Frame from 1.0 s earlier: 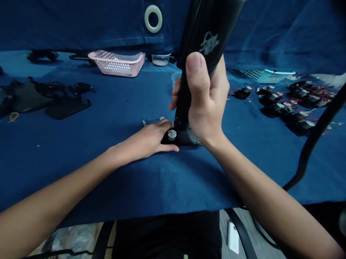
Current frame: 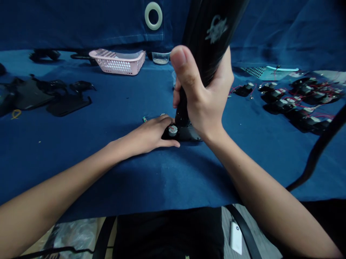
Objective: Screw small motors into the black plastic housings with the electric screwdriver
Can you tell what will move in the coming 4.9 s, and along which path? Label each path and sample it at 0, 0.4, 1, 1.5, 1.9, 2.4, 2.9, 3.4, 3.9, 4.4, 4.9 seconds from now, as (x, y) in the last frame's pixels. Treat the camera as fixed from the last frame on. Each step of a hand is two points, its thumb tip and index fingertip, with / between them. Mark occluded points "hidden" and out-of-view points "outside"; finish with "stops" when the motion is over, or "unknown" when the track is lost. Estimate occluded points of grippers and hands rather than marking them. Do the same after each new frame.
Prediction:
black electric screwdriver: (208, 43) (203, 50) (208, 43) (209, 41) (209, 40) (212, 40) stops
left hand: (180, 145)/(178, 124) (180, 144)/(177, 125) (181, 145)/(176, 127) (181, 144)/(177, 126) (181, 144)/(176, 128) (181, 144)/(175, 128) (181, 145)/(174, 129) stops
right hand: (172, 49)/(191, 61) (168, 46)/(191, 64) (174, 45)/(194, 62) (174, 43)/(195, 64) (172, 46)/(193, 66) (172, 47)/(194, 67) (176, 49)/(192, 69) (178, 46)/(192, 67) (176, 47)/(193, 69) (173, 52)/(191, 69) (177, 52)/(186, 65)

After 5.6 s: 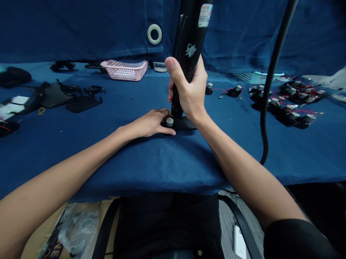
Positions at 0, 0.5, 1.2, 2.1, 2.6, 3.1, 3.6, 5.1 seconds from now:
black electric screwdriver: (188, 53) (188, 53) (189, 54) (203, 52) (214, 44) (230, 90) (210, 102) (210, 105)
black housing with fitted motor: (180, 124) (180, 124) (182, 124) (183, 125) (184, 124) (184, 127) (182, 114) (173, 111)
left hand: (177, 133)/(169, 123) (177, 133)/(169, 123) (177, 133)/(171, 122) (177, 134)/(174, 121) (177, 134)/(176, 119) (172, 135)/(179, 118) (164, 119)/(164, 101) (169, 120)/(170, 86)
right hand: (165, 59)/(179, 70) (167, 57)/(180, 70) (167, 77)/(172, 77) (170, 115)/(170, 114) (178, 101)/(180, 100) (211, 103)/(208, 106) (195, 108)/(206, 121) (178, 128)/(180, 110)

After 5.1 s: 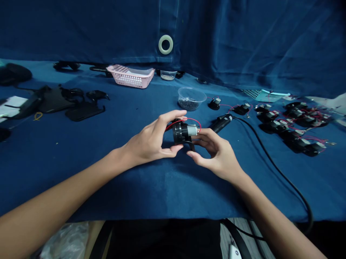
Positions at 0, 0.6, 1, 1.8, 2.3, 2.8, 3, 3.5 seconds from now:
black housing with fitted motor: (183, 133) (180, 132) (186, 124) (148, 83) (138, 72) stops
left hand: (179, 146)/(187, 114) (177, 144)/(182, 111) (172, 127)/(180, 105) unknown
right hand: (188, 155)/(192, 134) (185, 155)/(188, 132) (184, 137)/(190, 111) (216, 121)/(213, 109) (261, 112)/(257, 108) (256, 122)/(260, 118) (273, 118)/(282, 118) (277, 113)/(294, 107)

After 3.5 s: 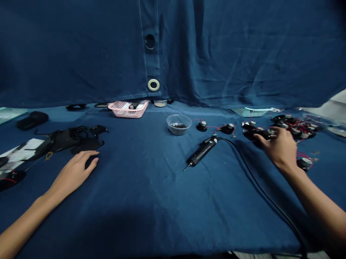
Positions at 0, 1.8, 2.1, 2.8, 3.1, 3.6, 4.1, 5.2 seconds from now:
small motor with red wires: (228, 129) (228, 129) (230, 126) (175, 161) (162, 179) (163, 179) (167, 168) (170, 161)
black plastic housing: (86, 146) (91, 145) (91, 145) (93, 146) (99, 147) (128, 164) (136, 162) (155, 173)
left hand: (97, 159)/(99, 153) (99, 143)/(98, 140) (99, 143)/(94, 139) (102, 145)/(95, 137) (110, 147)/(104, 136) (126, 147)/(135, 150) (143, 164)/(137, 151) (158, 179)/(158, 157)

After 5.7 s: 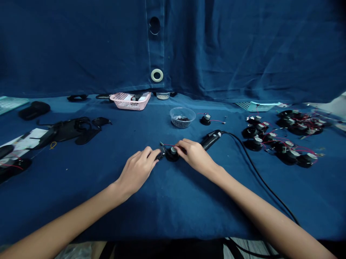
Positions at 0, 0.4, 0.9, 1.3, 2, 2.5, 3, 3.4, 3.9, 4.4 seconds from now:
black plastic housing: (157, 158) (159, 159) (159, 167) (161, 161) (164, 158) (163, 158) (158, 160) (161, 156) stops
left hand: (156, 159)/(160, 151) (156, 164)/(163, 154) (163, 170)/(164, 156) (165, 164)/(166, 150) (169, 163)/(168, 150) (169, 162)/(168, 150) (162, 147)/(161, 153) (167, 163)/(164, 144) (168, 160)/(167, 145) (169, 160)/(166, 150)
right hand: (176, 148)/(174, 149) (173, 145)/(172, 142) (173, 142)/(171, 138) (172, 148)/(168, 146) stops

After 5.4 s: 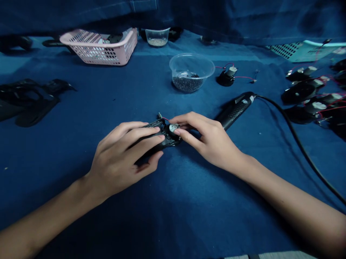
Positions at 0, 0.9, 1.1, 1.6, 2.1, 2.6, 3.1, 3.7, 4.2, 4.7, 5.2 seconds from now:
left hand: (156, 151)/(164, 139) (159, 152)/(167, 140) (160, 151)/(168, 139) (162, 154)/(171, 140) (162, 154)/(170, 139) (162, 158)/(170, 139) (156, 156)/(167, 140) (157, 156)/(168, 140) stops

